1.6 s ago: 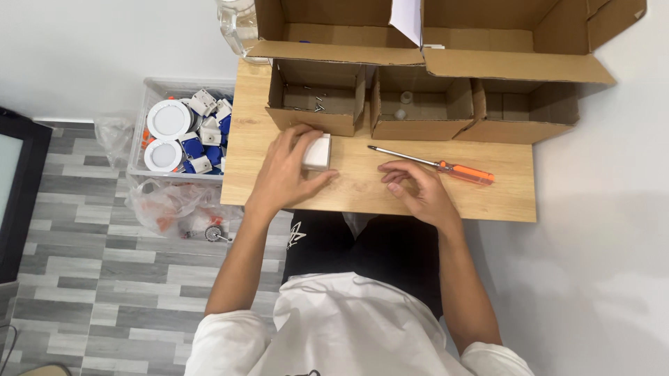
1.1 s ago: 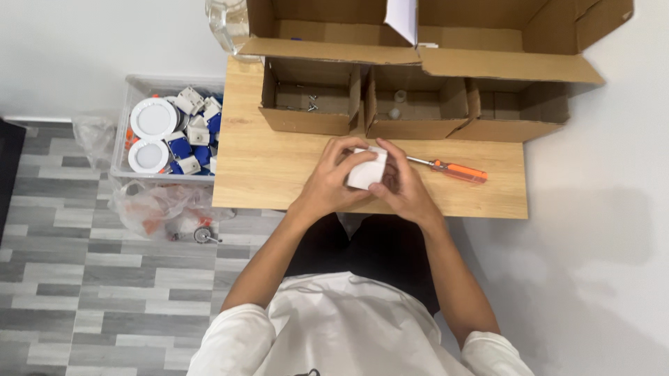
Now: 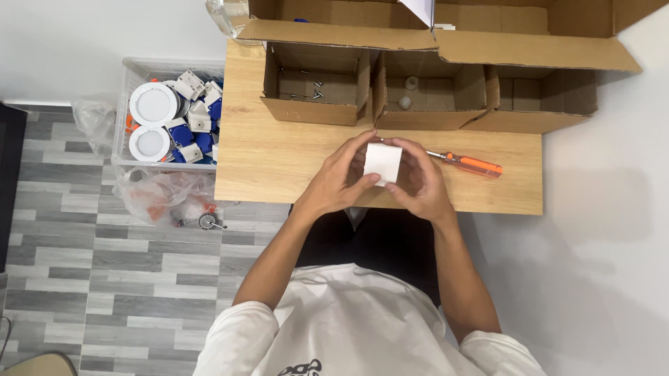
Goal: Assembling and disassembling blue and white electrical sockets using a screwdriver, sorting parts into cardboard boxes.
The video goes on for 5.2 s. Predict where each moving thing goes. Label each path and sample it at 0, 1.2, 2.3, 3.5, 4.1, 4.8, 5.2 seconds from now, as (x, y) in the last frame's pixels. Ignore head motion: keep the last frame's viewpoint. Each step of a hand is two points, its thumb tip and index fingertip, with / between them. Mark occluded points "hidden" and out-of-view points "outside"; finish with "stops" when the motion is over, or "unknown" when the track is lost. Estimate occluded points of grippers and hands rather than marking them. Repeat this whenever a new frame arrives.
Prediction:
white socket housing: (383, 164) (380, 162) (382, 160) (379, 165) (379, 160) (382, 163) (457, 80)
left hand: (379, 177)/(375, 134) (386, 192)/(375, 135) (389, 197)/(369, 131) (386, 190)/(376, 141) (382, 190)/(377, 134) (369, 174)/(382, 141) (378, 175)/(380, 156)
right hand: (384, 187)/(396, 139) (381, 193)/(397, 137) (386, 180)/(402, 134) (372, 187)/(390, 150) (382, 184)/(400, 137) (387, 178)/(401, 146) (456, 104)/(485, 85)

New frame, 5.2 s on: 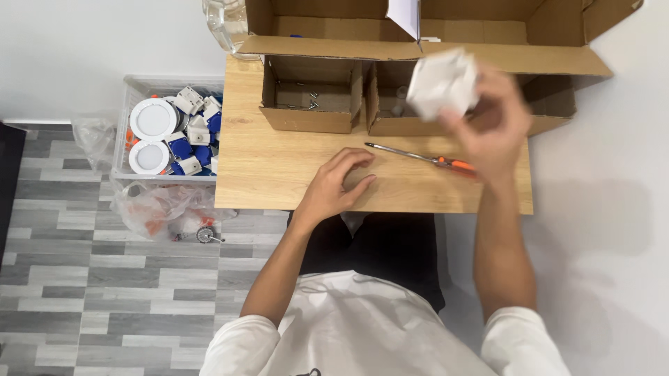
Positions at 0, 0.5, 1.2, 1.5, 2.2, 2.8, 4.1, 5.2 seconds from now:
white socket housing: (443, 86) (441, 17) hidden hidden hidden (426, 29) stops
blue and white socket: hidden hidden (136, 159) (151, 152) (168, 144) (238, 146) (343, 193) (347, 193)
small white round cap: hidden hidden hidden hidden hidden (234, 139) (338, 175) (338, 174)
left hand: (374, 178)/(374, 160) (371, 177)/(371, 164) (266, 185)/(265, 178) (168, 122)/(153, 114) (178, 142)/(165, 136) (272, 163)/(237, 124) (352, 191)/(350, 169) (349, 192)/(343, 164)
right hand: (444, 109)/(469, 90) (452, 15)/(452, 18) (368, 195)/(366, 186) (359, 191)/(360, 187) (362, 186)/(364, 185) (365, 189)/(366, 175) (353, 200)/(352, 163) (352, 201)/(350, 164)

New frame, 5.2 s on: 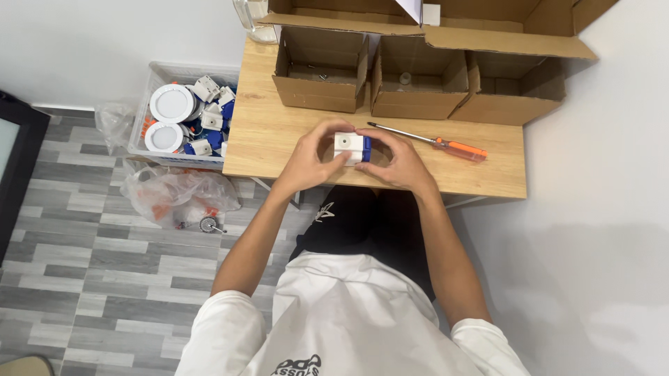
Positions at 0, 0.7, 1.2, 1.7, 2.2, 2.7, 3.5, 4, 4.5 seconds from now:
small white round cap: (345, 140) (345, 141) (343, 139) (346, 134) (366, 115) (405, 71) (397, 73) stops
orange-handled screwdriver: (435, 141) (435, 141) (435, 141) (435, 141) (435, 141) (435, 141) (435, 141) (435, 142) (451, 166)
left hand: (354, 156)/(350, 129) (343, 147)/(355, 137) (351, 147)/(361, 130) (353, 144)/(354, 129) (381, 128)/(371, 111) (409, 82)/(408, 77) (405, 71)/(390, 74) (373, 167)/(372, 133) (370, 161)/(370, 133)
right hand: (357, 169)/(357, 133) (356, 166)/(357, 131) (357, 165)/(358, 131) (357, 163)/(359, 130) (357, 164)/(360, 132) (356, 162)/(359, 130) (356, 163)/(359, 130) (447, 164)/(461, 137) (473, 171)/(478, 161)

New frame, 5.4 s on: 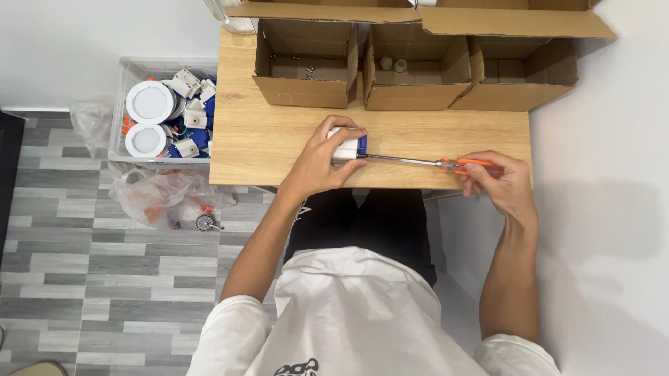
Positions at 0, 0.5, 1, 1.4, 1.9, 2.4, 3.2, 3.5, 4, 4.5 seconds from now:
right hand: (466, 164)/(460, 158) (464, 165)/(465, 141) (459, 169)/(470, 148) (464, 159)/(467, 148) (472, 152)/(463, 153) (473, 150)/(460, 156) (466, 168)/(475, 156) (469, 159)/(464, 155) (476, 154)/(467, 155) (476, 155)/(464, 158)

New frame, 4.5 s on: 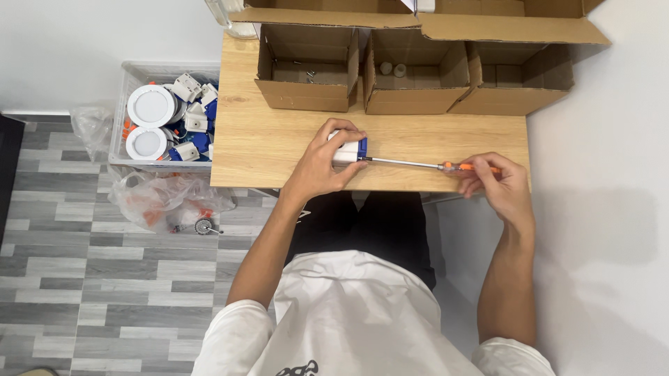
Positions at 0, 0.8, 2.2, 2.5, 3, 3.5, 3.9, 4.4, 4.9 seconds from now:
orange-handled screwdriver: (442, 167) (443, 169) (467, 179) (465, 180) (462, 169) (454, 171) (441, 166) stops
small metal screw: (368, 159) (368, 159) hidden (324, 66) hidden hidden hidden hidden hidden
left hand: (365, 164)/(365, 137) (366, 164)/(366, 137) (353, 102)/(351, 105) (329, 50)/(320, 50) (361, 165)/(357, 134) (366, 166)/(363, 145) (366, 162)/(362, 134) (364, 166)/(366, 137) (362, 165)/(365, 139)
right hand: (475, 159)/(463, 162) (463, 182)/(474, 166) (495, 191)/(495, 181) (496, 192)/(493, 183) (498, 186)/(498, 175) (501, 180)/(494, 173) (486, 173)/(481, 165) (485, 161)/(467, 167) (470, 167)/(461, 167)

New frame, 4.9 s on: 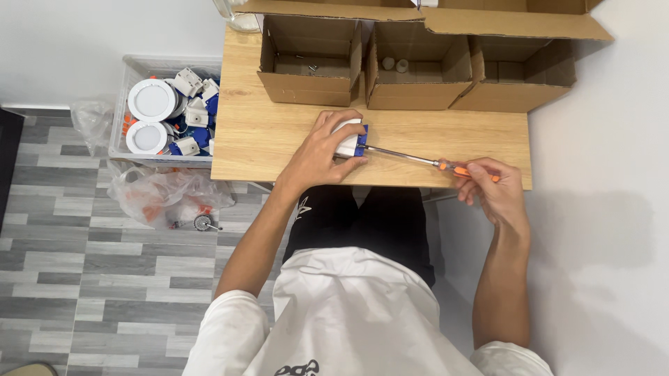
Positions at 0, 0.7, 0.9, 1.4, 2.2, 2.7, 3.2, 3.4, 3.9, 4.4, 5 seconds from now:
right hand: (471, 164)/(462, 165) (464, 167)/(461, 159) (461, 174)/(470, 159) (469, 163)/(466, 156) (461, 180)/(476, 159) (460, 177)/(467, 162) (461, 171)/(465, 159) (460, 178)/(473, 162) (464, 176)/(474, 167) stops

